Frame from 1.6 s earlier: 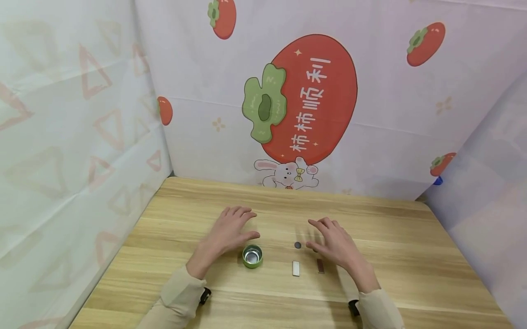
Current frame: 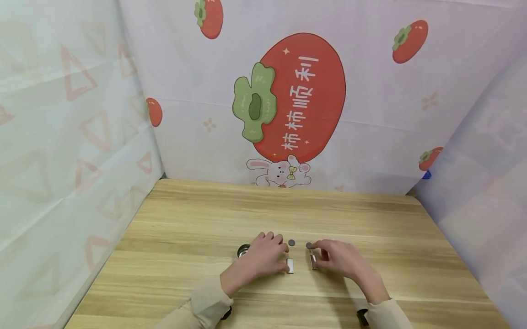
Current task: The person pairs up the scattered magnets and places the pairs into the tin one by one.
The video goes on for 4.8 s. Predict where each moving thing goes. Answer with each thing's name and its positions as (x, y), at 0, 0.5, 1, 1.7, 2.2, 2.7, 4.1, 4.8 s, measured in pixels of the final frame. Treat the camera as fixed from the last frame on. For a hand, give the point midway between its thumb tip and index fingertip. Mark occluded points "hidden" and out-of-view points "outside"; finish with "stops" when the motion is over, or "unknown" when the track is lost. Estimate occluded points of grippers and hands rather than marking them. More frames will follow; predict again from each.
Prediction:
rectangular silver magnet: (314, 261) (313, 263) (309, 266) (298, 266) stops
left hand: (289, 264) (290, 271) (291, 271) (291, 270) (292, 271) (291, 270) (246, 241) (245, 256)
right hand: (313, 258) (315, 266) (310, 268) (300, 269) (299, 266) (298, 268) (295, 271) (295, 271)

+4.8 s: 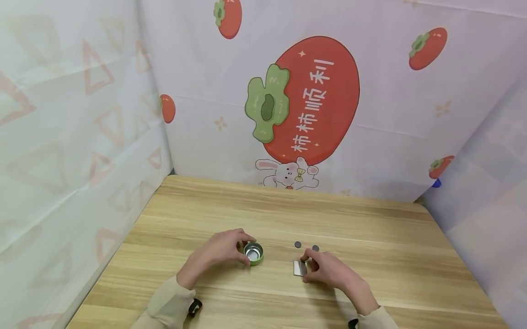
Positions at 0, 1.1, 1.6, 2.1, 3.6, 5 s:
rectangular silver magnet: (296, 268) (294, 269) (288, 266) (277, 261) (255, 254) hidden
rectangular silver magnet: (303, 268) (300, 269) (295, 266) (284, 260) (262, 253) hidden
right hand: (303, 273) (303, 274) (296, 271) (284, 263) (263, 258) (256, 260)

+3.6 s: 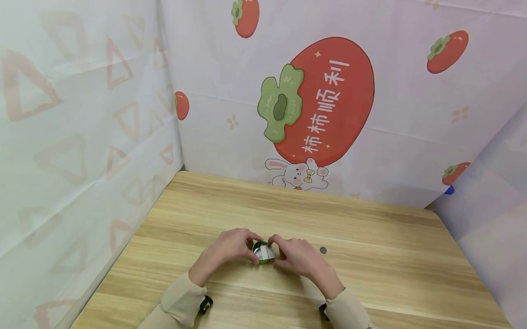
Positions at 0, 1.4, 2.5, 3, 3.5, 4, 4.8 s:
left hand: (261, 254) (264, 256) (265, 257) (264, 257) (265, 254) (263, 253) (281, 247)
right hand: (271, 257) (264, 259) (266, 257) (272, 251) (283, 250) (294, 247) (312, 244)

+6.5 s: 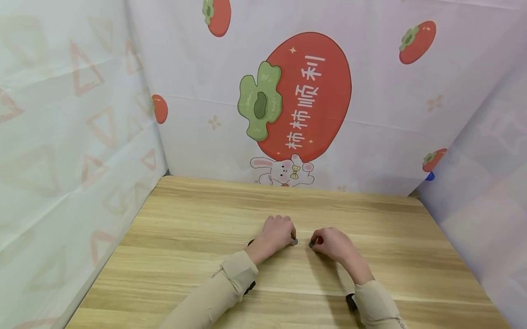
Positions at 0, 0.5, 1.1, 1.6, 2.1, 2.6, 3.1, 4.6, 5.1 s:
dark round disc magnet: (295, 241) (295, 242) (296, 241) (296, 241) (295, 241) (294, 241) (294, 242) (280, 243) (274, 243)
dark round disc magnet: (311, 244) (303, 243) (299, 241) (299, 241) (298, 240) (298, 241) (297, 241) (284, 241) (278, 241)
left hand: (297, 244) (297, 245) (296, 245) (296, 243) (286, 239) (278, 241) (260, 249) stops
right hand: (313, 248) (305, 246) (301, 245) (299, 244) (298, 244) (298, 244) (298, 245) (284, 245) (278, 245)

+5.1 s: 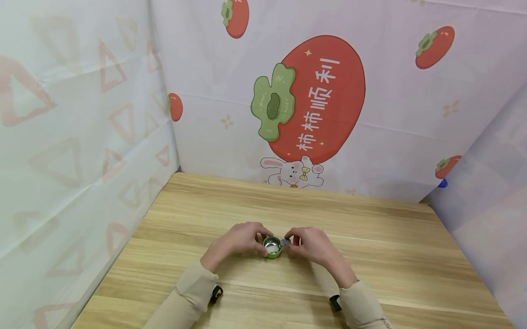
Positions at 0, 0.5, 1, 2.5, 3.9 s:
dark round disc magnet: (283, 242) (276, 244) (274, 247) hidden hidden
right hand: (287, 245) (280, 246) (278, 246) (273, 253) (275, 256)

